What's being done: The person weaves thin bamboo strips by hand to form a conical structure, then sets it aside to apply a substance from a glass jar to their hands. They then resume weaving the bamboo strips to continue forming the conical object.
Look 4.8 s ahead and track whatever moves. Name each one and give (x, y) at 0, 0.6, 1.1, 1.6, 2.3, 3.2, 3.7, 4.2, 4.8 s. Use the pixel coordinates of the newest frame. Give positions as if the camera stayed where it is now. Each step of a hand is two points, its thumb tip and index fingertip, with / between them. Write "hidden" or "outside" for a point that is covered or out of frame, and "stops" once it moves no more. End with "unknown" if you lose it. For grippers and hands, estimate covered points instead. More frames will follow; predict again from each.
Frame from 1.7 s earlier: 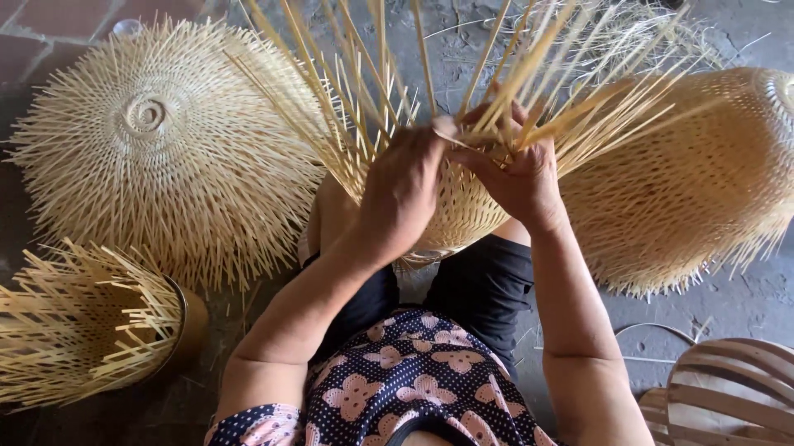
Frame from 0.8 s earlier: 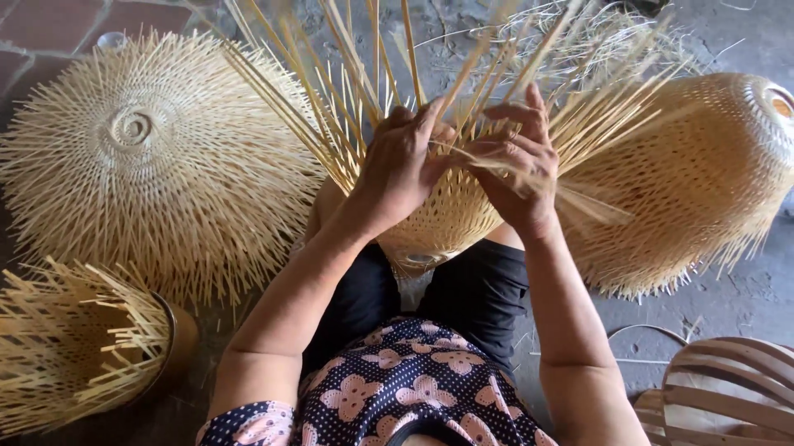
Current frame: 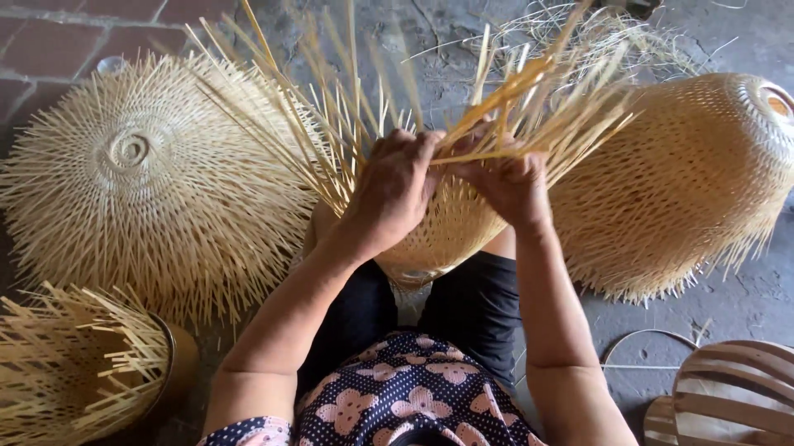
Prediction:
left hand: (428, 167)/(434, 141) (444, 164)/(460, 139) (456, 161)/(465, 148) (449, 168)/(458, 137) (454, 174)/(454, 132) (450, 178)/(451, 139) (452, 177)/(456, 162) (461, 188)/(472, 179) (465, 195)/(473, 149)
right hand: (456, 167)/(463, 150) (462, 167)/(476, 158) (464, 169)/(472, 166) (490, 173)/(492, 165) (482, 158)/(505, 172) (476, 176)/(489, 170) (472, 171)/(479, 161) (490, 162)/(489, 164) (480, 182)/(491, 180)

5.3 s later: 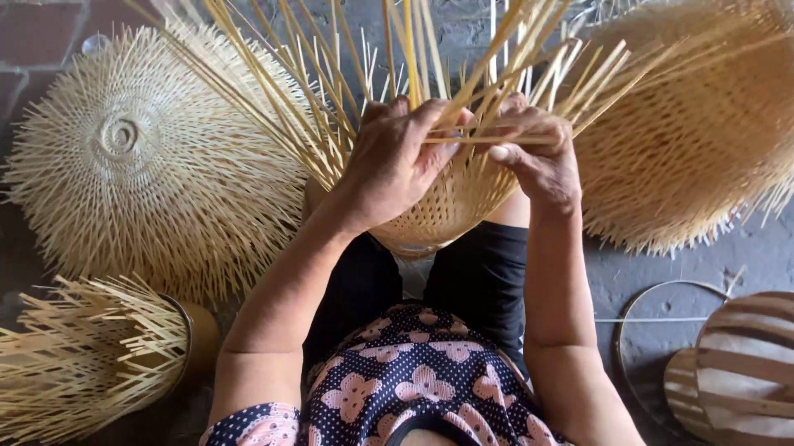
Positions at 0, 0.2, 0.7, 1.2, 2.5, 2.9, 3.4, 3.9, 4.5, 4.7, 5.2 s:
small conical bamboo weave with long loose strips: (439, 177) (446, 179) (450, 183) (447, 187) (452, 188) (452, 186) (448, 189) (451, 186) (440, 192) (430, 191) (433, 204)
left hand: (460, 143)/(457, 113) (466, 159)/(461, 122) (460, 166)/(458, 138) (454, 146)/(469, 152) (465, 146)/(472, 138) (477, 133)/(485, 99) (466, 154)/(466, 113) (460, 152)/(475, 114) (479, 160)/(478, 152) (469, 156)/(474, 139) (485, 182)/(489, 162)
right hand: (493, 155)/(488, 144) (503, 142)/(497, 131) (481, 161)/(481, 145) (474, 146)/(476, 138) (472, 160)/(476, 146) (490, 158)/(485, 136) (480, 163)/(480, 156) (474, 158)/(485, 146) (511, 146)/(507, 145) (488, 158)/(496, 153) (501, 167)/(493, 161)

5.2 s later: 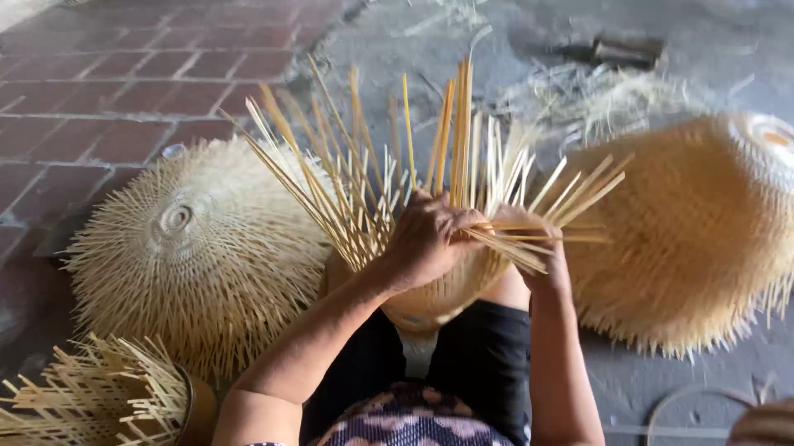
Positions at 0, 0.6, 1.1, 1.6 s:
small conical bamboo weave with long loose strips: (440, 260) (455, 239) (453, 244) (444, 251)
left hand: (485, 241)/(487, 223) (476, 222)/(475, 199) (479, 230)/(471, 206) (469, 231)/(475, 223)
right hand: (500, 228)/(493, 223) (490, 268)/(499, 241) (487, 209)/(489, 201) (469, 219)/(473, 182)

